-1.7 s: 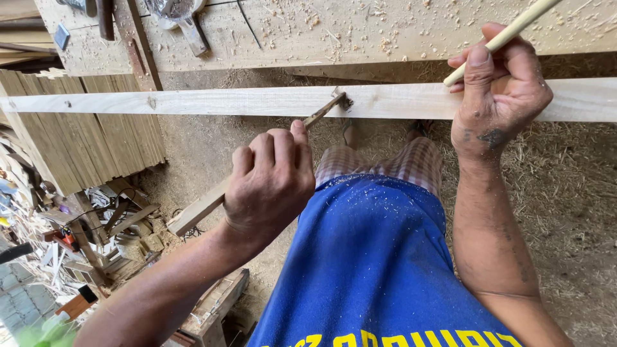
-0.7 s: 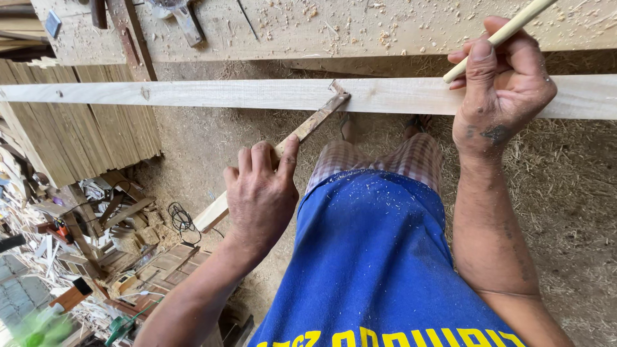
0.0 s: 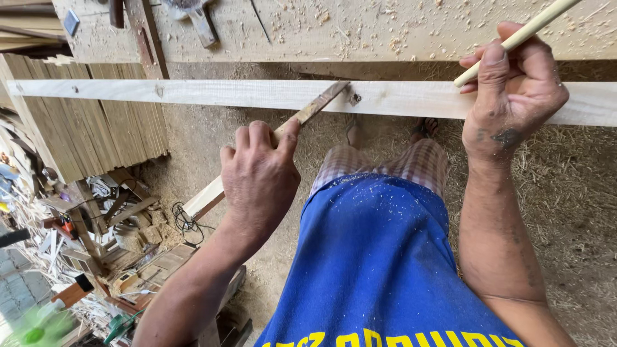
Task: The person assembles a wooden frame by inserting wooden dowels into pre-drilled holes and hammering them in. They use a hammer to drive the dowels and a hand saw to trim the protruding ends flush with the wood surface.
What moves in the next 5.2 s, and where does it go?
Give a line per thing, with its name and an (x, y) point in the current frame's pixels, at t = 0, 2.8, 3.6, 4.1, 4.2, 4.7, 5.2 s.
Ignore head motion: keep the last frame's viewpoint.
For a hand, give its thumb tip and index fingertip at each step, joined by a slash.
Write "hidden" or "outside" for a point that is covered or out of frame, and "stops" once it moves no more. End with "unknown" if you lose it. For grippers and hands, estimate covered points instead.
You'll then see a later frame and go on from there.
flat wooden glue stick: (266, 150) (162, 35) stops
round wooden dowel: (518, 39) (372, 95) (360, 96) (360, 111) stops
claw hammer with wooden handle: (116, 12) hidden (25, 137) (212, 180) (214, 181) (204, 189) (240, 167)
left hand: (274, 149)/(291, 122) (121, 86)/(123, 89) (114, 187)/(114, 174) (252, 193)/(234, 133) (252, 198)/(235, 138) (232, 214)/(204, 158) (257, 194)/(236, 137)
right hand: (495, 45)/(496, 29) (349, 92)/(363, 84) (338, 104)/(344, 88) (334, 107)/(342, 98) (337, 108)/(350, 89) (419, 112)/(463, 86) (414, 122)/(467, 95)

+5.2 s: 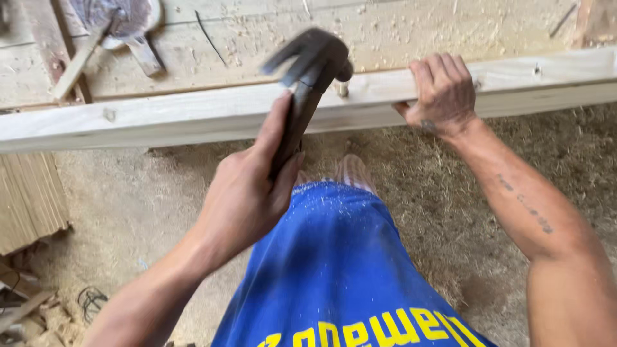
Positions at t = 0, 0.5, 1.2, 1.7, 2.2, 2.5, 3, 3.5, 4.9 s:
claw hammer with wooden handle: (301, 106) (206, 109) (290, 115) (93, 204) (253, 111) (81, 277) (290, 116) (280, 4) (268, 25)
left hand: (287, 168)/(264, 99) (277, 176)/(251, 113) (278, 173)/(262, 115) (281, 173)/(267, 121) (300, 171)/(296, 116) (284, 176)/(257, 124) (309, 175)/(295, 133) (261, 18)/(264, 9) (185, 91)/(181, 85)
right hand: (381, 103)/(416, 73) (383, 103)/(419, 76) (388, 99)/(411, 78) (394, 94)/(420, 76) (392, 88)/(415, 72) (392, 86)/(418, 69) (388, 92)/(415, 69) (385, 103)/(416, 55) outside

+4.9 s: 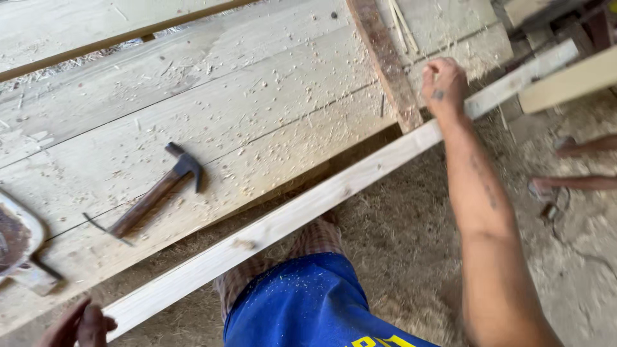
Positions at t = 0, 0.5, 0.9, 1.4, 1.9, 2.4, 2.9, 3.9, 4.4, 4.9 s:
round wooden dowel: (405, 27) (407, 27) (400, 86) (381, 230) (331, 341) outside outside outside outside outside
right hand: (426, 70)/(424, 74) (419, 28)/(414, 29) outside/(456, 2) (431, 247)/(416, 244) (370, 270)/(364, 269) outside outside outside outside outside

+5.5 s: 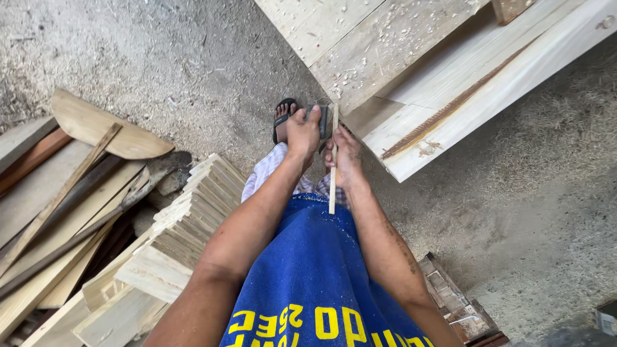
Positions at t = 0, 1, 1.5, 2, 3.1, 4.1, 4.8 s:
left hand: (317, 108)/(321, 116) (325, 106)/(329, 116) (323, 106)/(325, 115) (328, 103)/(328, 113) (327, 107)/(330, 116) (329, 102)/(324, 111) (325, 100)/(325, 108)

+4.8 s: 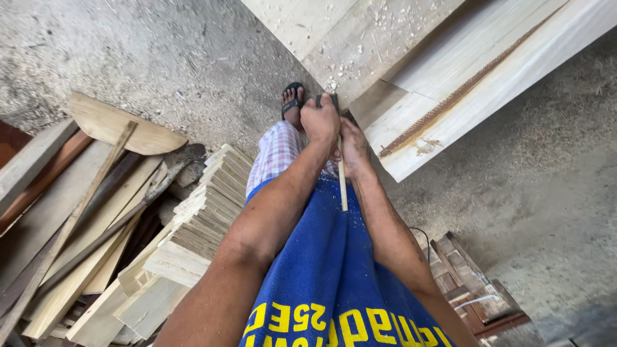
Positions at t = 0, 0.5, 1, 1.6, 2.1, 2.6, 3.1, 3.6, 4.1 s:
round wooden dowel: (340, 155) (341, 155) (345, 152) (342, 149) (343, 154) (403, 169) (579, 216) outside outside
small dark metal blade: (328, 102) (334, 109) (338, 110) (329, 104) (333, 100) (332, 19) stops
left hand: (325, 92)/(326, 100) (327, 97)/(326, 107) (329, 96)/(334, 107) (322, 98)/(330, 106) (330, 90)/(323, 99) (356, 13)/outside (556, 193)/(548, 186) outside outside
right hand: (343, 120)/(330, 120) (345, 120)/(336, 126) (349, 114)/(342, 124) (348, 118)/(339, 122) (347, 116)/(336, 120) (401, 169)/(403, 151) (557, 207)/(558, 194) outside outside

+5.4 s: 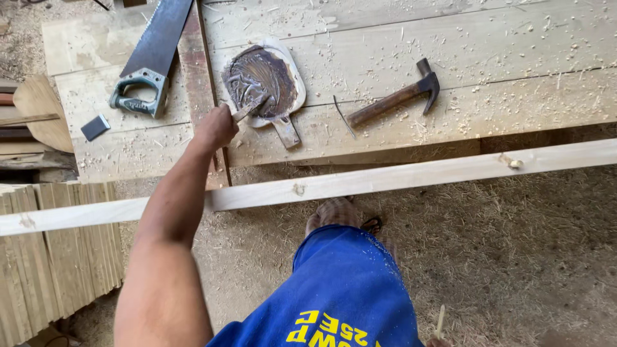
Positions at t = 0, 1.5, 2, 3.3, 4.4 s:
flat wooden glue stick: (238, 116) (370, 63) outside outside outside
round wooden dowel: (440, 328) (448, 305) (513, 297) (536, 296) (538, 294)
left hand: (231, 118)/(225, 118) (337, 83)/(339, 72) outside outside outside
right hand: (438, 305)/(436, 306) (446, 300)/(444, 299) (515, 282)/(507, 281) (536, 283)/(529, 283) (538, 283)/(531, 282)

